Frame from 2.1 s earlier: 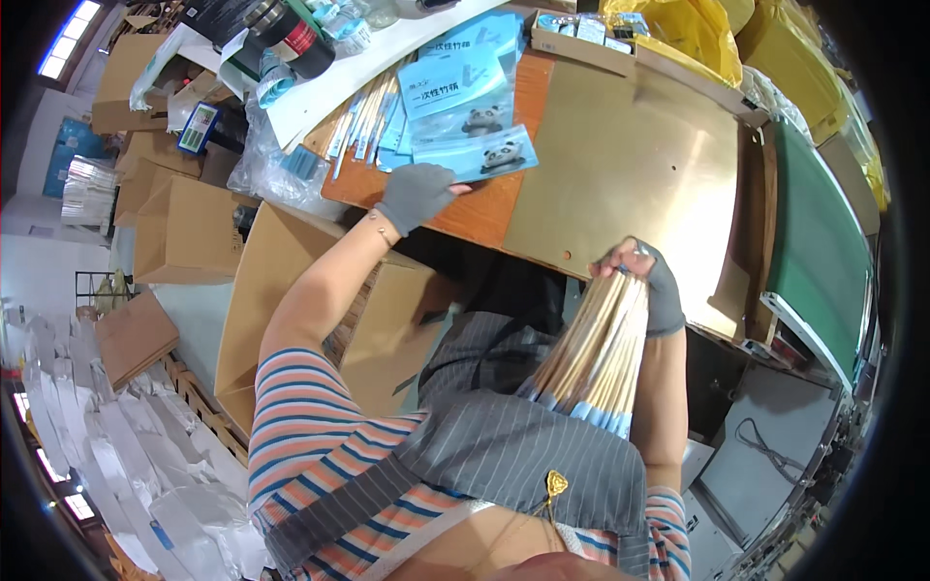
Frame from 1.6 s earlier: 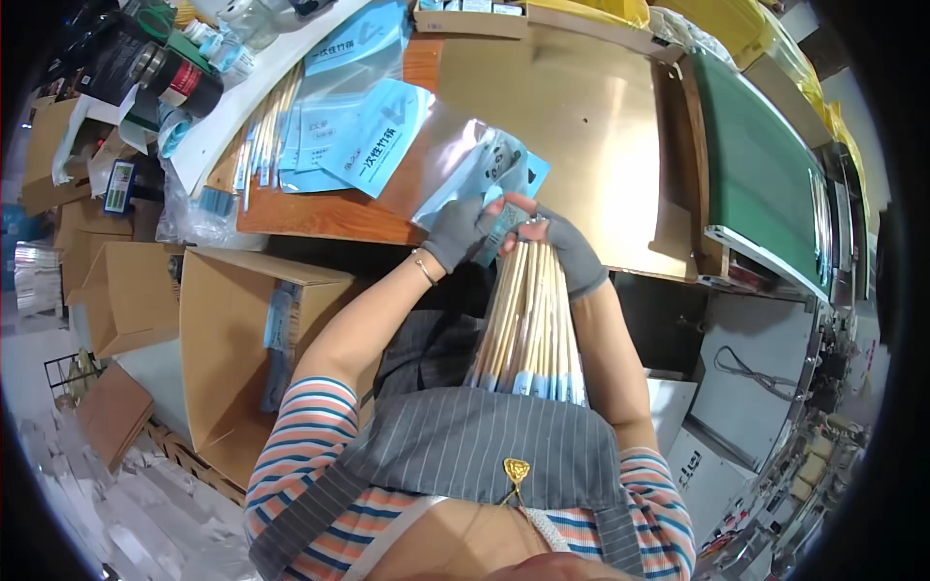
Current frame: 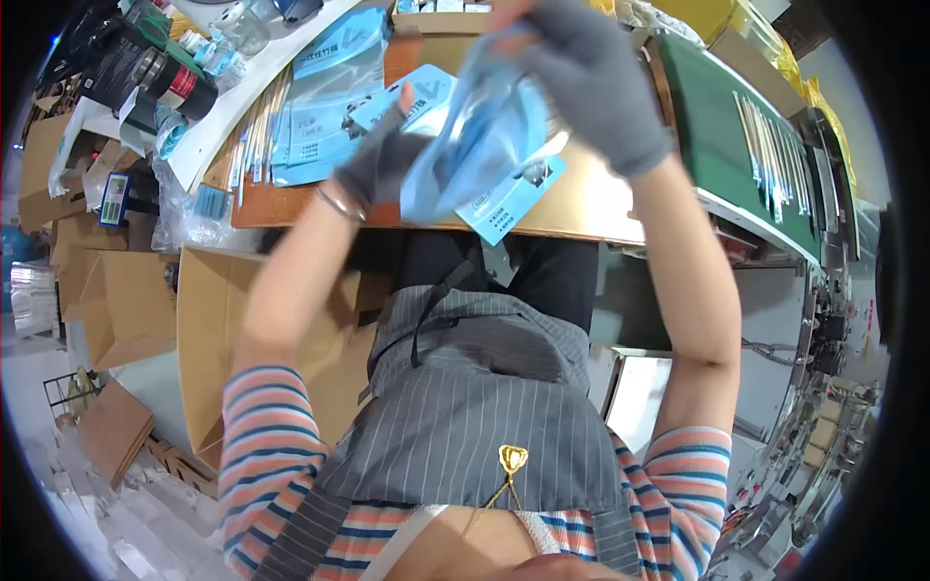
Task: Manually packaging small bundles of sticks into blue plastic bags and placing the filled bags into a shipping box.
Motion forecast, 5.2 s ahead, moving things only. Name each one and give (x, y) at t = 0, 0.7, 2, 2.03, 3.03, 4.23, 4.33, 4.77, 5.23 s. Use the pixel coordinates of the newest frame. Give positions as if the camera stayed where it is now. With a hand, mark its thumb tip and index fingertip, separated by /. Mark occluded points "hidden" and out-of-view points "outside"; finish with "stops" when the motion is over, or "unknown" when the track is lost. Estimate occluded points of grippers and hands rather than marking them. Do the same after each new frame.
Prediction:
bundle of wrapped chopsticks: (487, 138) (221, 356) (287, 352) (287, 352) (287, 352) hidden hidden hidden hidden
blue panda plastic bag: (472, 138) (231, 373) (282, 350) (282, 350) (282, 350) hidden hidden hidden hidden
blue panda plastic bag: (491, 182) (491, 182) (427, 122) (423, 122) (406, 97) stops
bundle of wrapped chopsticks: hidden hidden (610, 118) (610, 118) (610, 118) (603, 113) (590, 103) (554, 102) (554, 102)
left hand: (393, 92)/(440, 93) (216, 386)/(225, 369) (501, 188)/(490, 151) (496, 186)/(485, 150) (538, 189)/(527, 162) (516, 146)/(503, 121) (512, 131)/(499, 110) (521, 110)/(503, 90) (522, 110)/(504, 90)
right hand: (497, 48)/(487, 38) (538, 155)/(519, 125) (557, 188)/(581, 166) (557, 188)/(580, 166) (565, 179)/(588, 156) (605, 103)/(635, 107) (595, 103)/(621, 108) (605, 168)/(615, 162) (586, 208)/(603, 192)

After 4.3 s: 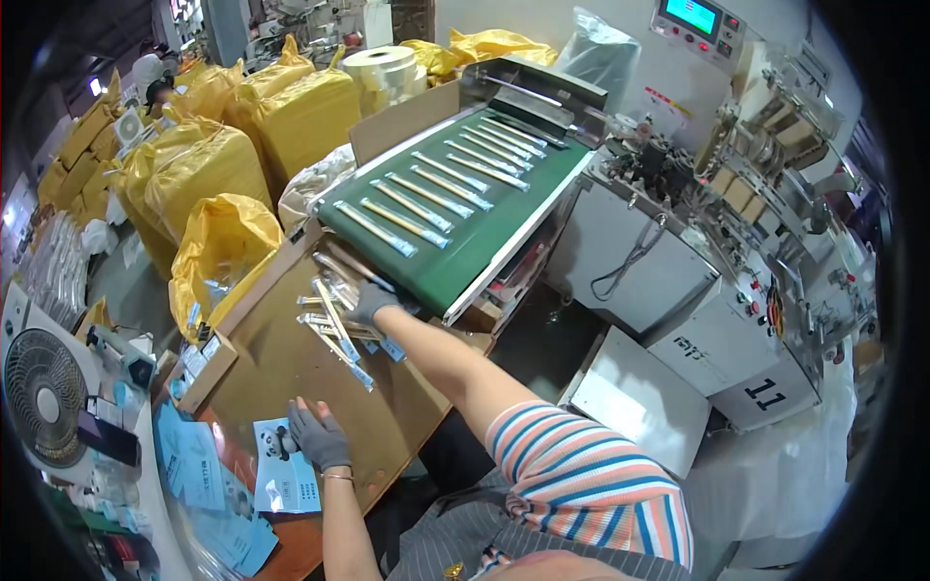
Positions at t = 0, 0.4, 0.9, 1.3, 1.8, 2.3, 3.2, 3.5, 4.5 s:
bundle of wrapped chopsticks: (343, 317) (321, 355) stops
left hand: (322, 403)/(301, 396) (313, 379)/(289, 376) (313, 378)/(290, 375) (313, 377)/(290, 374) (318, 375)/(292, 373) (320, 375)/(291, 373) (316, 376)/(288, 374) (314, 378)/(287, 375) (327, 383)/(294, 379)
right hand: (346, 314)/(365, 287) (395, 359)/(398, 342) (417, 397)/(414, 375) unknown

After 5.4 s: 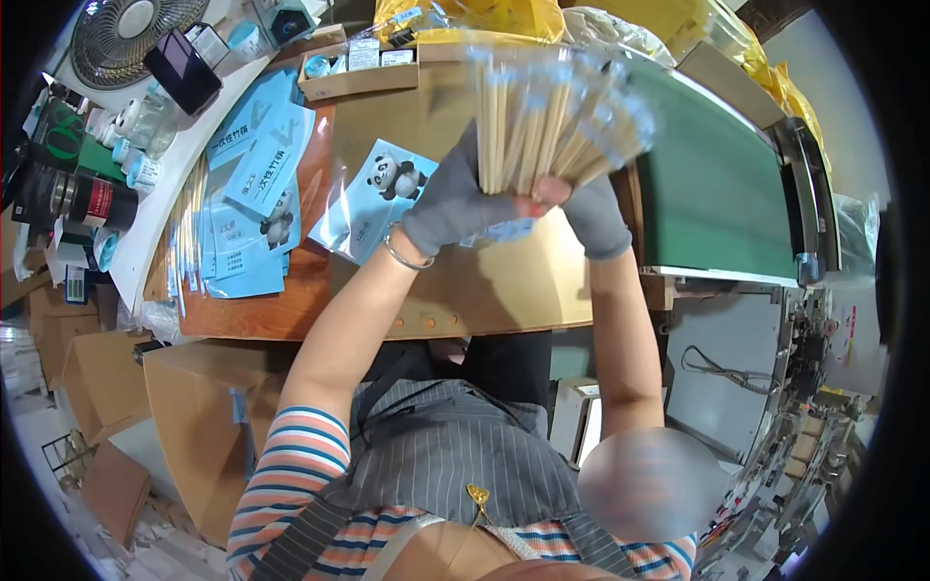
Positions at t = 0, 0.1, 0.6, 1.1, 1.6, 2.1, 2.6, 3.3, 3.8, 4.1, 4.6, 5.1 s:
blue panda plastic bag: (327, 180) (327, 180) (327, 180) (316, 185) (378, 251) (361, 263) (377, 263) (454, 295) (269, 469) (184, 463) (255, 392) (250, 395)
bundle of wrapped chopsticks: (541, 145) (532, 183) (496, 408) (492, 405) (497, 368) (462, 395) (462, 386) (475, 268) (295, 429) (178, 442) (263, 390) (257, 394)
left hand: (536, 207)/(519, 127) (525, 228)/(505, 134) (504, 374)/(519, 347) (395, 259)/(390, 253) (408, 321)/(405, 311) (397, 288)/(394, 288) (430, 363)/(438, 342) (408, 270)/(401, 261) (267, 404)/(307, 357) (177, 479)/(180, 446) (247, 390)/(252, 394) (210, 334)/(212, 314)
right hand: (539, 181)/(536, 124) (528, 211)/(542, 130) (509, 332)/(485, 316) (515, 329)/(506, 332) (487, 289)/(490, 299) (443, 322)/(417, 285) (469, 318)/(439, 308) (568, 218)/(551, 203) (295, 530)/(282, 525) (362, 390)/(328, 323) (421, 342)/(402, 308) (445, 288)/(456, 257)

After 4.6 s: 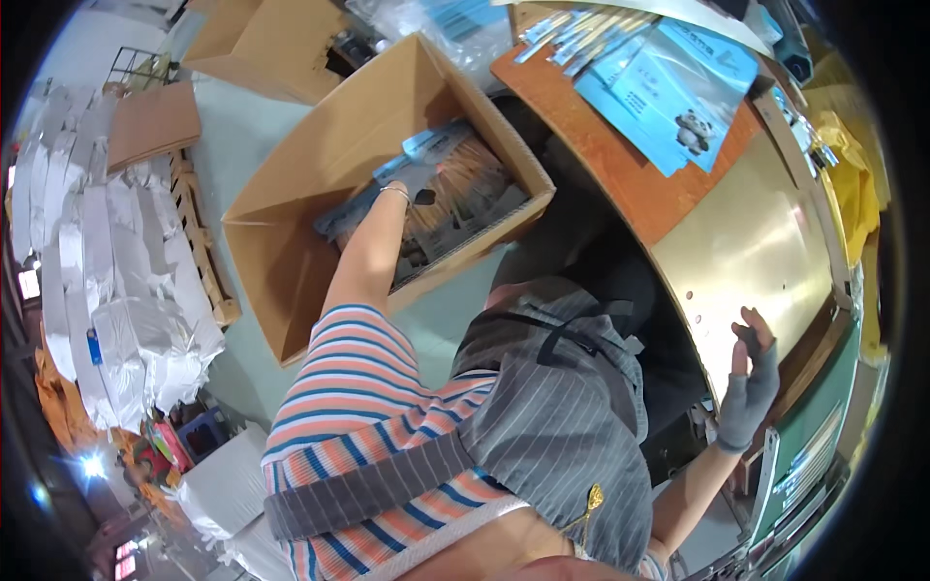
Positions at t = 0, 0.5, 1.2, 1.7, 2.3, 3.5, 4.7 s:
bundle of wrapped chopsticks: hidden (820, 405) (820, 405) (820, 405) (820, 405) (785, 333) (792, 301)
left hand: (444, 164)/(436, 171) (596, 116)/(604, 106) (714, 306)/(728, 279) (729, 303)/(743, 273) (761, 314)/(771, 284) (748, 267)/(755, 243) (756, 240)/(766, 214)
right hand: (745, 347)/(754, 316) (708, 310)/(732, 303) (723, 313)/(744, 307) (717, 328)/(737, 322) (720, 334)/(740, 326) (788, 326)/(797, 345) (730, 351)/(746, 358)

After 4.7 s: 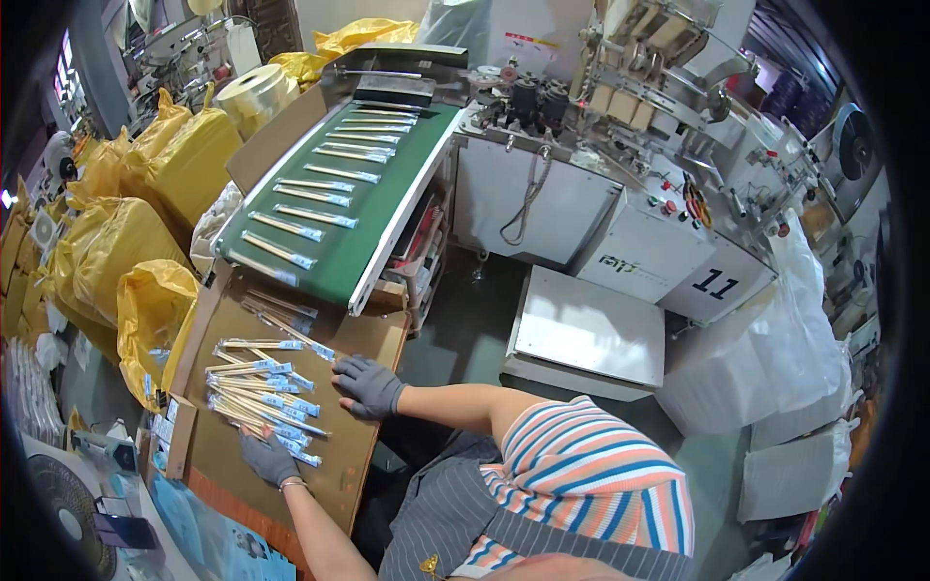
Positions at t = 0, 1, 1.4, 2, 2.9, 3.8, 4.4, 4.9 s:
bundle of wrapped chopsticks: (262, 398) (262, 398) (262, 398) (262, 398) (262, 398) (262, 398) (262, 398) (276, 375)
right hand: (345, 403)/(336, 378) (345, 402)/(338, 378) (345, 402)/(337, 378) (345, 403)/(337, 379) (347, 403)/(338, 380) (351, 397)/(342, 375) (301, 205)/(318, 187) (247, 363)/(268, 336)

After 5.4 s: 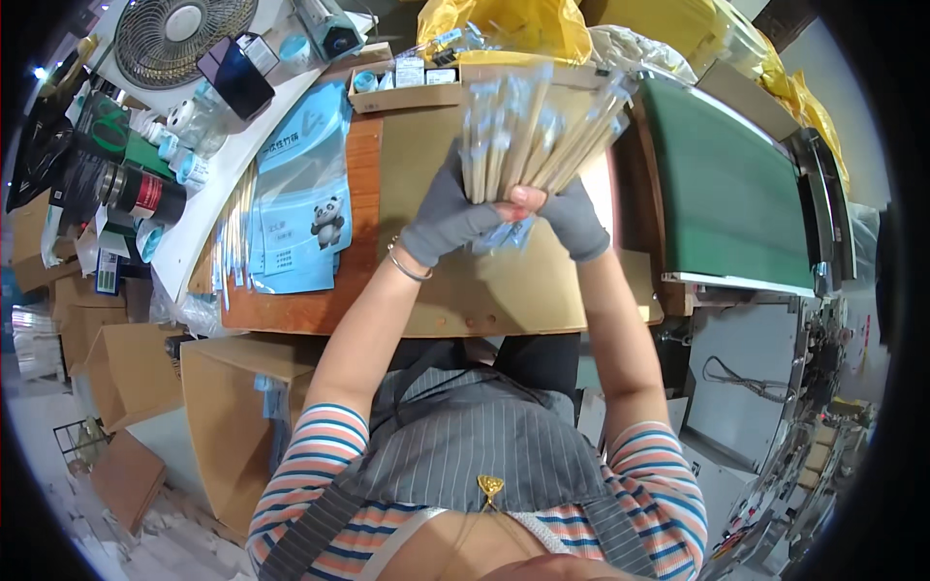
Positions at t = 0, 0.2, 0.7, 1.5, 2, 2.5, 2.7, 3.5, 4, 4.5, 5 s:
bundle of wrapped chopsticks: (526, 153) (504, 206) (484, 383) (471, 396) (480, 382) (476, 358) (491, 379) (426, 368) (224, 424) hidden hidden
blue panda plastic bag: (305, 182) (305, 182) (305, 182) (307, 189) (385, 243) (456, 337) (452, 348) (430, 351) (224, 448) hidden hidden
left hand: (520, 213)/(500, 152) (510, 247)/(500, 174) (480, 356)/(500, 329) (306, 264)/(304, 261) (456, 281)/(444, 274) (463, 409)/(465, 391) (473, 368)/(461, 363) (401, 286)/(452, 296) (215, 468)/(221, 438) (234, 416)/(220, 402) (459, 232)/(453, 209)
right hand: (520, 189)/(515, 147) (500, 235)/(528, 140) (475, 314)/(455, 301) (484, 305)/(481, 311) (466, 302)/(446, 278) (498, 393)/(490, 375) (536, 346)/(549, 330) (449, 385)/(439, 390) (469, 351)/(453, 299) (452, 296)/(457, 272) (444, 296)/(449, 277)

